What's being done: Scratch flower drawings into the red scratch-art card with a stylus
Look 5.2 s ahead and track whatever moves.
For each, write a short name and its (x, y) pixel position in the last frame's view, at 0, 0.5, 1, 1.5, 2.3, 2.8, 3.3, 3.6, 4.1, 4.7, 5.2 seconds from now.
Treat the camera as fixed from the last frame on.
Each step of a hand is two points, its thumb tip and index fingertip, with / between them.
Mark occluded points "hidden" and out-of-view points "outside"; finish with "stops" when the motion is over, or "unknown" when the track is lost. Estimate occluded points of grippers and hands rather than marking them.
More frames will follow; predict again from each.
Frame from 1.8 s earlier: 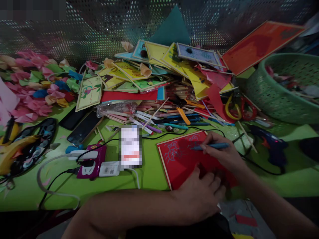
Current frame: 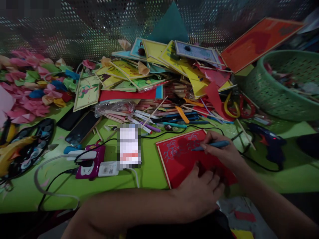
blue stylus pen: (211, 146) (210, 147) (227, 137) (223, 140) (221, 139) (222, 139) (227, 140) (225, 142) stops
right hand: (199, 144)/(207, 146) (198, 145)/(207, 148) (214, 135)/(216, 134) (212, 136)/(219, 139) (210, 137)/(216, 139) (212, 136)/(218, 139) (214, 137)/(221, 140) (213, 139)/(220, 142) (213, 138)/(219, 141) (216, 140)/(222, 142) (213, 141)/(219, 143)

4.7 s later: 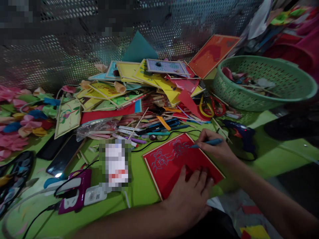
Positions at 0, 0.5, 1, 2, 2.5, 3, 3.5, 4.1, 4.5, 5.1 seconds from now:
blue stylus pen: (205, 143) (204, 145) (207, 144) (216, 132) (219, 132) (221, 131) (221, 130) (222, 125) (221, 123) (217, 126)
left hand: (213, 206)/(211, 179) (214, 205)/(211, 179) (215, 206)/(211, 179) (167, 147)/(165, 146) (155, 152)/(149, 143) unknown
right hand: (196, 142)/(202, 144) (194, 144)/(200, 145) (197, 143)/(203, 145) (207, 131)/(211, 128) (211, 130)/(214, 129) (211, 129)/(214, 128) (212, 128)/(214, 124) (211, 122)/(215, 122) (212, 121)/(215, 122) (210, 123)/(211, 121)

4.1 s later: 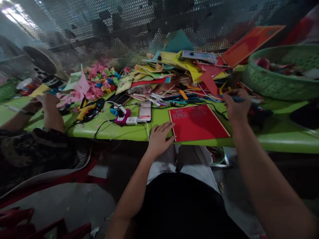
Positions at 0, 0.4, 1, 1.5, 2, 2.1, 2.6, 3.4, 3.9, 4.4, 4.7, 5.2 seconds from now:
blue stylus pen: (233, 98) (233, 97) (228, 100) (227, 98) (228, 97) (228, 98) (225, 97) (248, 96) (249, 101) (249, 99) (243, 97) (222, 106)
left hand: (175, 136)/(175, 125) (174, 133)/(174, 123) (175, 133)/(174, 123) (175, 134)/(174, 123) (176, 137)/(173, 124) (176, 138)/(173, 125) (177, 141)/(173, 125) (167, 138)/(169, 125) (168, 134)/(163, 126) (175, 136)/(165, 126) (171, 138)/(171, 129) (174, 141)/(175, 132)
right hand: (223, 95)/(227, 95) (225, 95)/(227, 95) (222, 96)/(224, 95) (221, 95)/(223, 94) (220, 95)/(222, 95) (220, 94)/(221, 95) (220, 93)/(221, 94) (241, 91)/(238, 93) (245, 96)/(241, 97) (243, 93)/(241, 95) (236, 94)/(239, 93) (213, 104)/(216, 103)

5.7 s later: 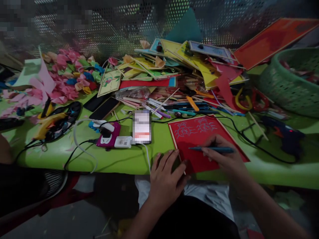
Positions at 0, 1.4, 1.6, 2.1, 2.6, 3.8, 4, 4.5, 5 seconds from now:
blue stylus pen: (212, 149) (212, 151) (211, 151) (212, 149) (213, 149) (216, 147) (218, 146) (209, 151) (208, 151)
right hand: (200, 147)/(205, 148) (199, 149)/(205, 151) (199, 148)/(205, 151) (197, 146)/(206, 149) (201, 146)/(207, 149) (205, 142)/(211, 146) (207, 143)/(212, 144) (197, 148)/(204, 151) (196, 149)/(202, 152)

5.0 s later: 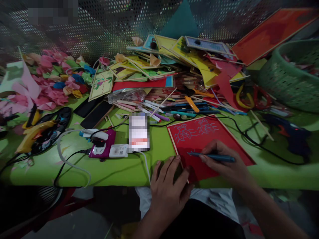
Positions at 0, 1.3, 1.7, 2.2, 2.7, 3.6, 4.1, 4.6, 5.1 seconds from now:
blue stylus pen: (211, 157) (222, 157) (223, 154) (219, 152) (225, 148) (221, 162) (225, 167) (224, 162) (225, 164)
right hand: (199, 155)/(205, 157) (209, 152)/(216, 157) (209, 148)/(217, 153) (207, 147)/(213, 151) (215, 149)/(215, 144) (210, 159)/(216, 161) (212, 163)/(220, 166) (213, 157)/(218, 160) (212, 158)/(219, 162)

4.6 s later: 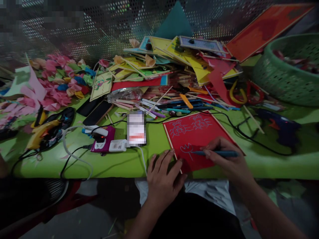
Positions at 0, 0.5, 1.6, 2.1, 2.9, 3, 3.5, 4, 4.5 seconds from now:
blue stylus pen: (214, 153) (215, 155) (219, 158) (218, 158) (218, 159) (218, 159) (218, 160) (218, 160) (213, 159)
right hand: (204, 149)/(210, 152) (203, 150)/(210, 154) (205, 154)/(212, 156) (205, 153)/(213, 157) (206, 156)/(213, 158) (206, 156)/(213, 158) (205, 156)/(212, 159) (205, 156)/(211, 159) (202, 157)/(207, 159)

